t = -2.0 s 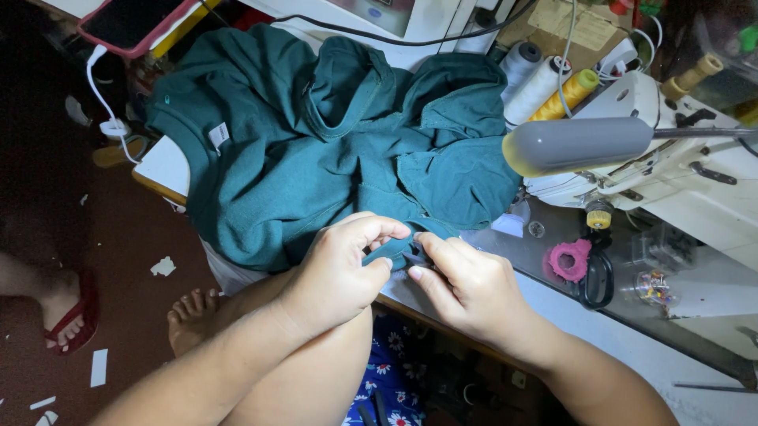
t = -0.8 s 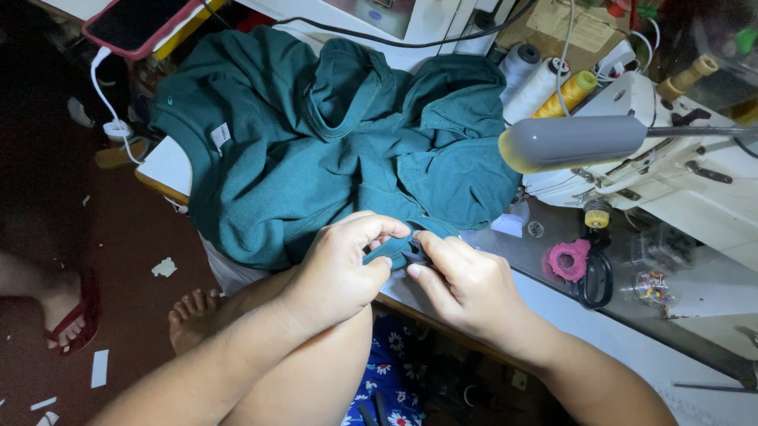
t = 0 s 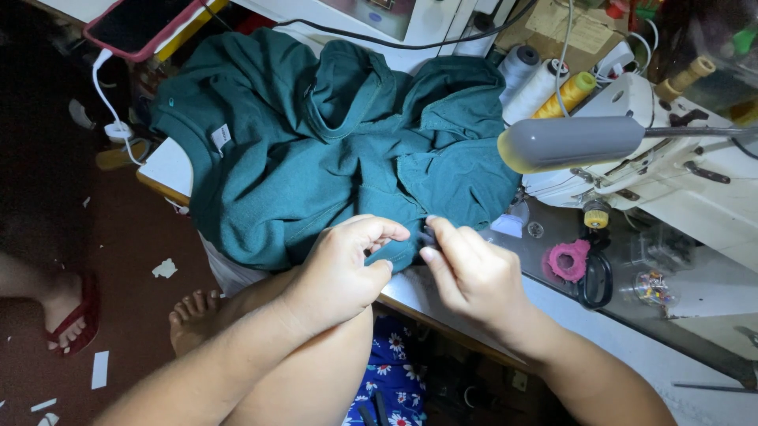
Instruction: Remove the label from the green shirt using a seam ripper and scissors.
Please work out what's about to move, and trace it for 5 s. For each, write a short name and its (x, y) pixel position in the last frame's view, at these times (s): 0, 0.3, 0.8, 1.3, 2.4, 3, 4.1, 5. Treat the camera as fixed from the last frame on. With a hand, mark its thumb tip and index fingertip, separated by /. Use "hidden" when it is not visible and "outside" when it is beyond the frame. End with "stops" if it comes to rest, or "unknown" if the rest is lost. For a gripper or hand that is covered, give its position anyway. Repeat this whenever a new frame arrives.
red-handled thread snips: (428, 240) (422, 257) (419, 259) (418, 257) (424, 252) (450, 234) (430, 274) (414, 264)
left hand: (388, 260)/(409, 238) (384, 246)/(403, 226) (387, 257)/(407, 232) (387, 258)/(408, 234) (390, 252)/(403, 233) (365, 245)/(392, 239) (383, 260)/(399, 238) (380, 254)/(401, 244)
right hand: (426, 251)/(425, 221) (418, 266)/(418, 236) (413, 266)/(415, 241) (412, 265)/(414, 240) (414, 264)/(416, 230) (444, 235)/(441, 213) (409, 274)/(409, 230) (413, 272)/(416, 257)

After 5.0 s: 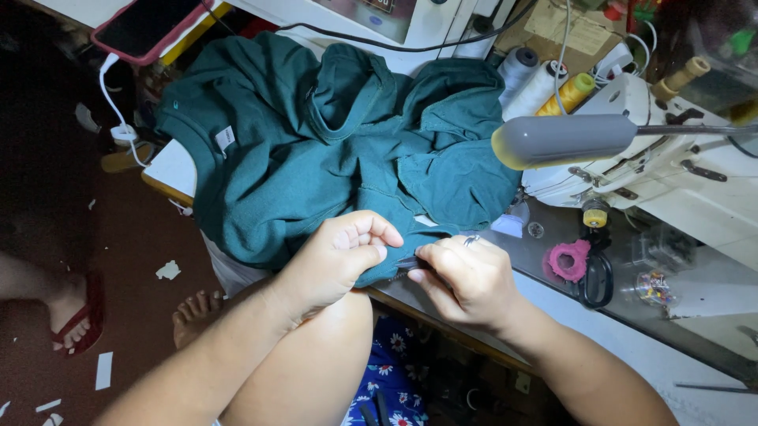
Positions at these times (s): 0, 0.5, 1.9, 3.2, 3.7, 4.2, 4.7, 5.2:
green shirt: (334, 154) (333, 155) (335, 155) (333, 151) (332, 152) (327, 154) (318, 155) (324, 160)
red-handled thread snips: (413, 263) (421, 265) hidden hidden (513, 286) (513, 286) (475, 301) (480, 293)
left hand: (380, 253)/(400, 243) (381, 253)/(401, 241) (389, 264)/(406, 250) (395, 269)/(408, 256) (390, 266)/(405, 257) (379, 258)/(395, 242) (375, 252)/(387, 262) (386, 258)/(404, 245)
right hand: (412, 271)/(416, 255) (420, 276)/(424, 248) (422, 263)/(412, 247) (414, 262)/(408, 252) (416, 254)/(407, 248) (428, 236)/(425, 227) (480, 313)/(474, 283) (475, 303)/(476, 285)

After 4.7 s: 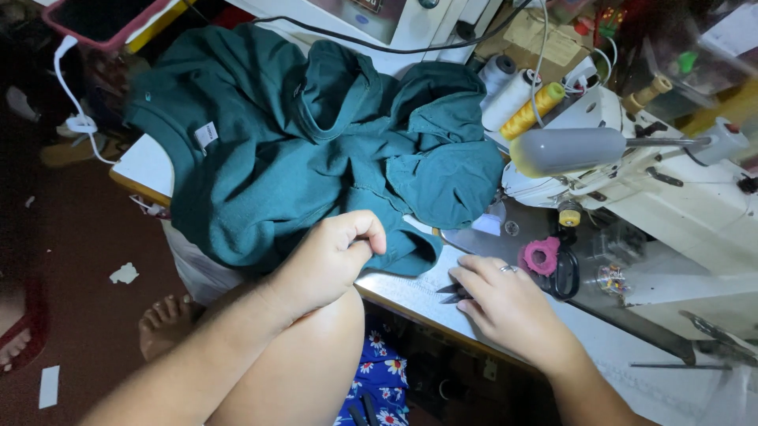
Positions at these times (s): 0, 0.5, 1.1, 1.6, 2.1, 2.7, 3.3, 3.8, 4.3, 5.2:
green shirt: (310, 150) (316, 155) (313, 155) (304, 159) (314, 159) (301, 174) (286, 187) (285, 181) stops
red-handled thread snips: (458, 292) (462, 285) (401, 279) (410, 230) (413, 226) (428, 273) (421, 308) stops
left hand: (366, 246)/(379, 256) (377, 252)/(394, 239) (366, 238)/(385, 222) (361, 228)/(377, 205) (371, 223)/(388, 206) (365, 240)/(380, 214) (367, 268)/(382, 250) (363, 268)/(382, 250) (362, 269)/(381, 252) (361, 267)/(384, 261)
right hand: (462, 303)/(456, 275) (456, 295)/(457, 277) (393, 285)/(386, 276) (392, 231)/(388, 216) (394, 230)/(397, 212) (414, 238)/(387, 226) (406, 272)/(382, 287) stops

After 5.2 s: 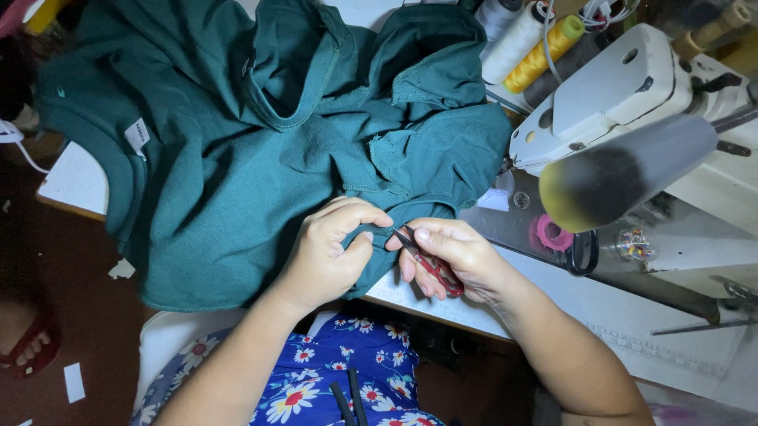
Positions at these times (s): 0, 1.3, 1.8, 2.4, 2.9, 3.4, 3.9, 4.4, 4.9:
red-handled thread snips: (431, 264) (432, 264) (434, 264) (434, 264) (430, 262) (406, 243) (405, 240) (433, 257) (441, 266)
right hand: (416, 231)/(391, 248) (414, 230)/(392, 251) (416, 231)/(393, 254) (415, 230)/(395, 251) (414, 230)/(392, 250) (410, 242)/(390, 250) (395, 240)/(391, 249) (416, 227)/(397, 247) (422, 230)/(395, 243)

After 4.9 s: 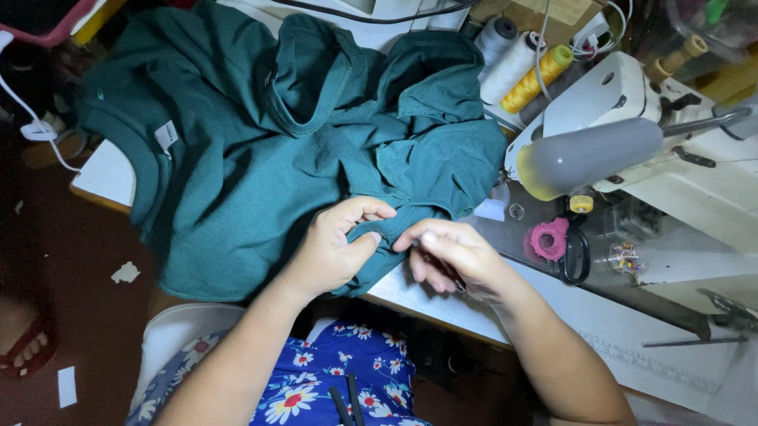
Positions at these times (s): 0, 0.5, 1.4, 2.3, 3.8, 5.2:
green shirt: (285, 153) (287, 148) (329, 136) (315, 138) (314, 131) (319, 131)
red-handled thread snips: (443, 267) (439, 207) (383, 322) (391, 187) (384, 213) (380, 215)
left hand: (379, 232)/(393, 212) (372, 212)/(383, 197) (270, 212)/(299, 169) (337, 187)/(325, 162) (351, 220)/(351, 231) (344, 222)/(349, 229)
right hand: (426, 233)/(399, 246) (418, 206)/(414, 204) (377, 327)/(357, 269) (376, 195)/(378, 192) (364, 217)/(366, 221) (359, 218)/(364, 221)

